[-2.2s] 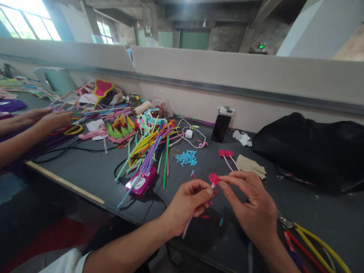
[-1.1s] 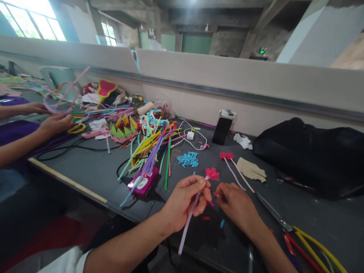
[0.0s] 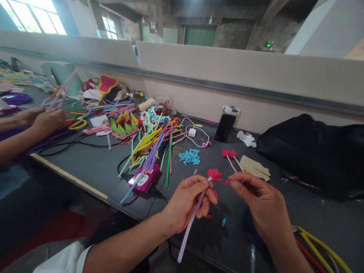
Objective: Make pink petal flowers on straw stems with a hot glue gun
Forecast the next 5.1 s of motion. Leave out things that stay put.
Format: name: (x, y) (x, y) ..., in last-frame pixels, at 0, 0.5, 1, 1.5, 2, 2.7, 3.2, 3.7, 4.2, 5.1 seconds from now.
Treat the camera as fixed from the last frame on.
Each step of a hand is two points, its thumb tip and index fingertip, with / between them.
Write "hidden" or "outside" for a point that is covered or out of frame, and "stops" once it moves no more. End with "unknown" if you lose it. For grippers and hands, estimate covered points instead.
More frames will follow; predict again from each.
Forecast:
pink petal flower on a lilac stem: (211, 178) (215, 183) (216, 185) (217, 185) (216, 185) (216, 181) (208, 177) (206, 175) (207, 176) (211, 183)
small pink petal: (227, 182) (221, 183) (220, 184) (220, 185) (220, 184) hidden hidden hidden hidden hidden
small pink petal: hidden hidden hidden hidden hidden hidden hidden hidden (226, 177) (218, 185)
left hand: (209, 180)/(211, 187) (215, 185)/(216, 192) (216, 190)/(218, 195) (216, 190)/(218, 196) (216, 190)/(218, 197) (213, 184)/(217, 191) (206, 180)/(207, 187) (207, 179)/(213, 185) (208, 178)/(215, 186) (216, 185)/(216, 192)
right hand: (231, 182)/(230, 180) (226, 184)/(225, 183) (226, 185)/(225, 185) (226, 184)/(226, 185) (225, 184)/(225, 184) (234, 182)/(231, 179) (225, 183)/(223, 182) (223, 193)/(222, 198) (230, 182)/(225, 178) (223, 188)/(224, 181)

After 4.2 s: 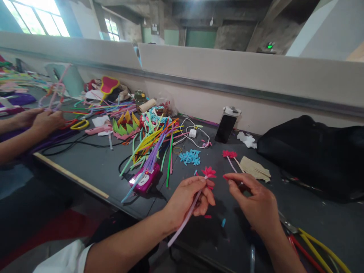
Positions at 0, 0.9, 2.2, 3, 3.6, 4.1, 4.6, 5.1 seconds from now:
pink petal flower on a lilac stem: (207, 176) (212, 183) (214, 186) (216, 187) (213, 181) (215, 184) (216, 186) (217, 187)
small pink petal: (226, 177) (218, 185) (220, 187) (221, 187) hidden hidden hidden hidden
left hand: (208, 179)/(215, 186) (216, 185)/(216, 192) (218, 191)/(220, 201) (219, 192)/(219, 201) (213, 183)/(217, 191) (217, 186)/(218, 195) (219, 189)/(219, 198) (218, 190)/(218, 199)
right hand: (230, 182)/(225, 178) (223, 188)/(224, 181) (225, 188)/(226, 186) (227, 186)/(228, 183) (236, 183)/(235, 180) (228, 185)/(226, 179) (226, 188)/(223, 184) (230, 186)/(228, 184)

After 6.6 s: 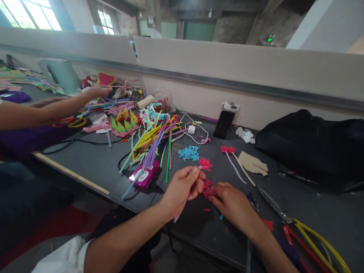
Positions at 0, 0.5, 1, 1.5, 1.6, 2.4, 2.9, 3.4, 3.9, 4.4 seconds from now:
pink petal flower on a lilac stem: (202, 166) (201, 167) (207, 173) (213, 178) (213, 179) (213, 180) (213, 179) (213, 179) (211, 174) (209, 174)
small pink petal: hidden hidden (226, 179) (218, 179) (218, 179) (217, 181) (217, 180) (217, 178) hidden hidden
left hand: (201, 167)/(205, 178) (201, 172)/(200, 176) (208, 174)/(204, 180) (214, 180)/(209, 186) (214, 181)/(210, 187) (214, 182)/(212, 186) (214, 183)/(213, 187) (214, 183)/(213, 188) (211, 178)/(209, 184) (209, 175)/(207, 183)
right hand: (212, 196)/(212, 199) (221, 183)/(216, 181) (228, 178)/(227, 178) (223, 181)/(222, 179) (223, 182)/(222, 179) (224, 181)/(221, 180) (223, 180)/(222, 180) (222, 180)/(222, 180) (227, 178)/(227, 172) (230, 179)/(227, 174)

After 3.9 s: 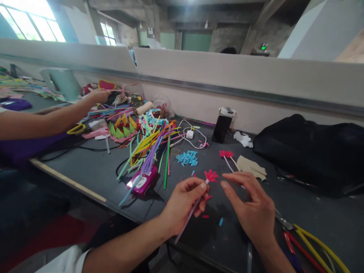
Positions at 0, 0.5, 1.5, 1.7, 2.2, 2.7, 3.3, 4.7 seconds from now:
pink petal flower on a lilac stem: (209, 180) (207, 180) (201, 178) (199, 175) (193, 170) (192, 167) (197, 174) (200, 176)
blue hot glue gun: (252, 214) (252, 214) (252, 214) (252, 214) (257, 231) (273, 213) (242, 206) (226, 210)
left hand: (208, 183)/(207, 190) (207, 181)/(205, 189) (204, 180)/(204, 188) (202, 178)/(200, 185) (195, 172)/(191, 178) (193, 171)/(194, 176) (199, 176)/(197, 184) (201, 179)/(199, 187)
right hand: (225, 183)/(224, 178) (227, 184)/(224, 179) (220, 215)/(216, 207) (239, 215)/(236, 204) (270, 244)/(265, 230) (280, 223)/(274, 208) (241, 215)/(228, 210) (226, 220)/(223, 210)

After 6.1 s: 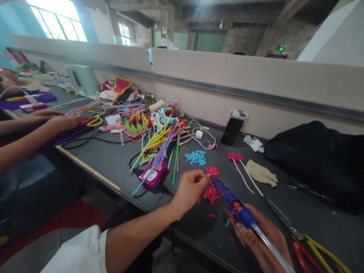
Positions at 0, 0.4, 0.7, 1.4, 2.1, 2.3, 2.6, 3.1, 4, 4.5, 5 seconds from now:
pink petal flower on a lilac stem: (210, 174) (210, 175) (209, 174) (203, 170) (204, 169) (206, 170) (209, 172) (220, 184) (223, 192) stops
blue hot glue gun: (237, 208) (238, 208) (236, 208) (250, 198) (256, 214) stops
small pink petal: (212, 215) (212, 215) (212, 215) (212, 215) (212, 215) (214, 212) (217, 207) (223, 197) (228, 194) stops
left hand: (209, 178)/(208, 186) (208, 178)/(209, 185) (207, 177)/(208, 184) (204, 173)/(204, 178) (206, 173)/(205, 177) (208, 174)/(206, 180) (210, 176)/(208, 181) (219, 189)/(218, 195) (224, 198)/(222, 203) (224, 198)/(221, 206) (221, 201)/(221, 207)
right hand: (237, 220)/(233, 213) (237, 219)/(232, 212) (237, 220)/(233, 213) (256, 214)/(256, 196) (226, 216)/(218, 209) (214, 215)/(210, 219) (223, 211)/(221, 216) (232, 198)/(230, 196) (233, 195)/(233, 193) stops

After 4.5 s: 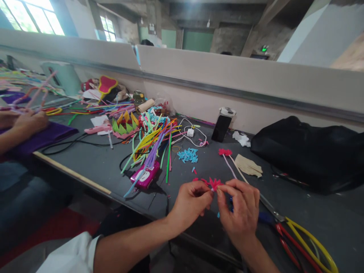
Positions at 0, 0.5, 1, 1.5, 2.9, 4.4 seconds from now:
pink petal flower on a lilac stem: (213, 187) (213, 187) (212, 187) (211, 183) (205, 176) (209, 182)
left hand: (214, 192)/(212, 200) (211, 195)/(212, 201) (212, 193)/(211, 199) (211, 187)/(209, 194) (204, 179)/(206, 186) (209, 185)/(209, 192)
right hand: (222, 190)/(220, 188) (221, 189)/(221, 187) (220, 189)/(219, 187) (237, 185)/(236, 177) (214, 194)/(213, 198) (224, 187)/(224, 183)

